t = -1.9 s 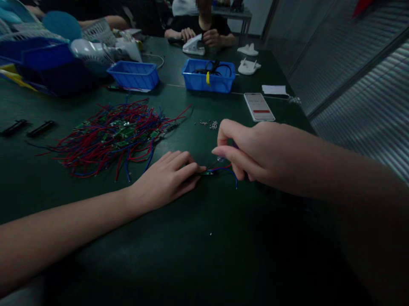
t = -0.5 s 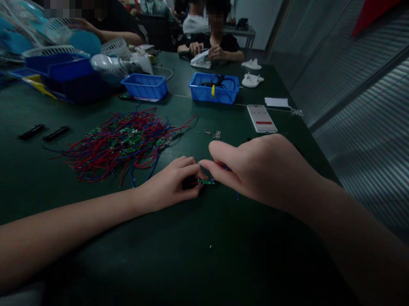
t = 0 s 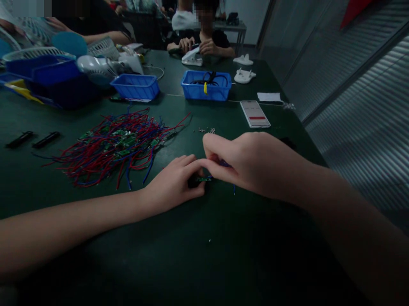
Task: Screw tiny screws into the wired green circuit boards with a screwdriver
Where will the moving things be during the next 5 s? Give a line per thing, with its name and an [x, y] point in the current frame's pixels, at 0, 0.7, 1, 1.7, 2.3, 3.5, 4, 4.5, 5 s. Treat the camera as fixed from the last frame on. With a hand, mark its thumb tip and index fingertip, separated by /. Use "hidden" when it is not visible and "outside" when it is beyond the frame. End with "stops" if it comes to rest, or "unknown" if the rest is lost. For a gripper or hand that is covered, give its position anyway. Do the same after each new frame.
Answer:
purple-handled screwdriver: [223, 163] [217, 161] [213, 160] [214, 156] [215, 152] hidden hidden hidden [213, 161]
right hand: [206, 164]/[210, 153] [204, 163]/[205, 152] [203, 162]/[203, 151] [198, 169]/[196, 157] [208, 153]/[211, 143] [201, 173]/[206, 161] [194, 169]/[205, 166] [196, 167]/[198, 155] [212, 152]/[206, 141]

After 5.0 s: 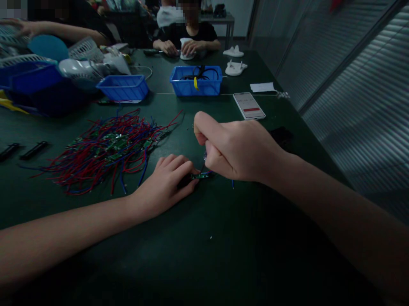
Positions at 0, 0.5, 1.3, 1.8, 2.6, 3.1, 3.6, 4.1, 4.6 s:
purple-handled screwdriver: [206, 156] [218, 149] [209, 152] [211, 155] [215, 148] [210, 154] [216, 146] [210, 152] [202, 160]
right hand: [204, 147]/[198, 136] [193, 151]/[211, 144] [189, 143]/[203, 133] [200, 150]/[204, 143] [194, 151]/[210, 145] [206, 147]/[204, 144] [195, 140]/[212, 139] [196, 145]/[207, 145] [198, 153]/[195, 142]

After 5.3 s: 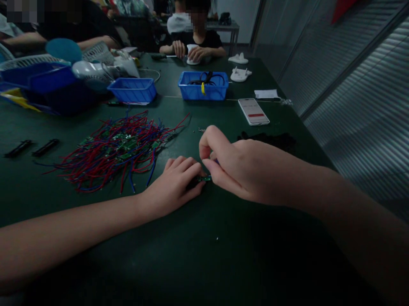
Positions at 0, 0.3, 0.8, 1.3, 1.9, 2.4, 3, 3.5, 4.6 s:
purple-handled screwdriver: [215, 162] [222, 160] [214, 159] [219, 160] [225, 153] [223, 158] [225, 159] [214, 160] [220, 161]
right hand: [210, 166]/[204, 151] [205, 163]/[222, 149] [209, 164]/[207, 146] [217, 155]/[210, 147] [225, 148]/[220, 141] [212, 147]/[228, 143] [201, 158]/[220, 149] [211, 163]/[204, 144] [204, 147]/[224, 146]

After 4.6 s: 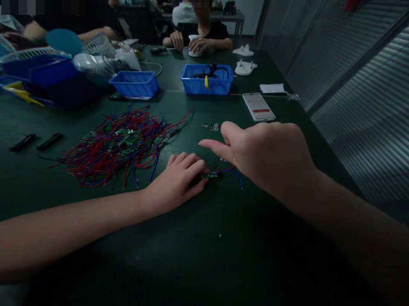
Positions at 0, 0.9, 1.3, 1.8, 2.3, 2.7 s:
purple-handled screwdriver: [224, 158] [228, 153] [230, 161] [244, 145] [263, 152] [258, 158]
left hand: [206, 180]/[206, 175] [206, 180]/[207, 173] [206, 181]/[205, 175] [210, 180]/[206, 176] [201, 182]/[207, 177] [191, 184]/[200, 179]
right hand: [208, 142]/[228, 142] [218, 156]/[223, 144] [214, 174]/[221, 160] [219, 151]/[243, 154] [263, 137]/[264, 153] [260, 140]/[262, 156]

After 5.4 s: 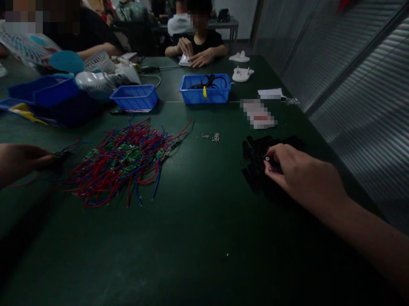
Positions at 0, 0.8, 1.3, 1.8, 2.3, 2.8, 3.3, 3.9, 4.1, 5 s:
purple-handled screwdriver: [274, 167] [263, 182] [263, 183] [242, 215] [225, 209] [229, 207] [229, 205] [228, 205] [229, 205] [232, 207]
green circuit board with red and blue wires: [165, 151] [165, 151] [165, 151] [165, 151] [161, 156] [169, 167] hidden hidden hidden [165, 160]
black plastic holder: hidden [253, 167] [254, 168] [234, 184] [212, 203] stops
right hand: [269, 165]/[273, 157] [256, 176]/[253, 160] [255, 177]/[252, 161] [233, 201]/[223, 187] [219, 199]/[208, 191] [219, 197]/[208, 178] [220, 194]/[209, 173] [221, 195]/[210, 177] stops

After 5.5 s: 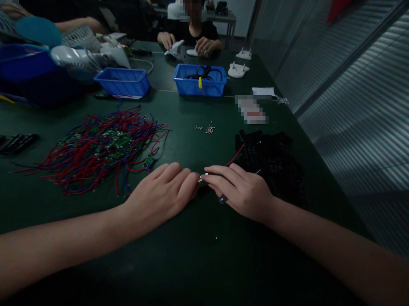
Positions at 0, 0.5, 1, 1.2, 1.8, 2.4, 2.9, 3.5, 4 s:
purple-handled screwdriver: [224, 198] [236, 192] [237, 193] [236, 192] [235, 195] [234, 191] [228, 195] [226, 202] [229, 191]
green circuit board with red and blue wires: [202, 178] [207, 180] [209, 180] [208, 182] [209, 186] stops
left hand: [196, 188]/[192, 187] [173, 158]/[168, 155] [197, 191]/[196, 176] [195, 190]/[198, 181] [192, 193]/[193, 191] [192, 195]/[202, 191] [203, 196]/[198, 190] stops
right hand: [217, 188]/[203, 175] [223, 184]/[215, 175] [224, 186]/[216, 179] [223, 187]/[216, 181] [223, 190]/[213, 183] [223, 186]/[222, 184] [221, 194]/[215, 188] [222, 195]/[219, 193] [217, 192]/[214, 182]

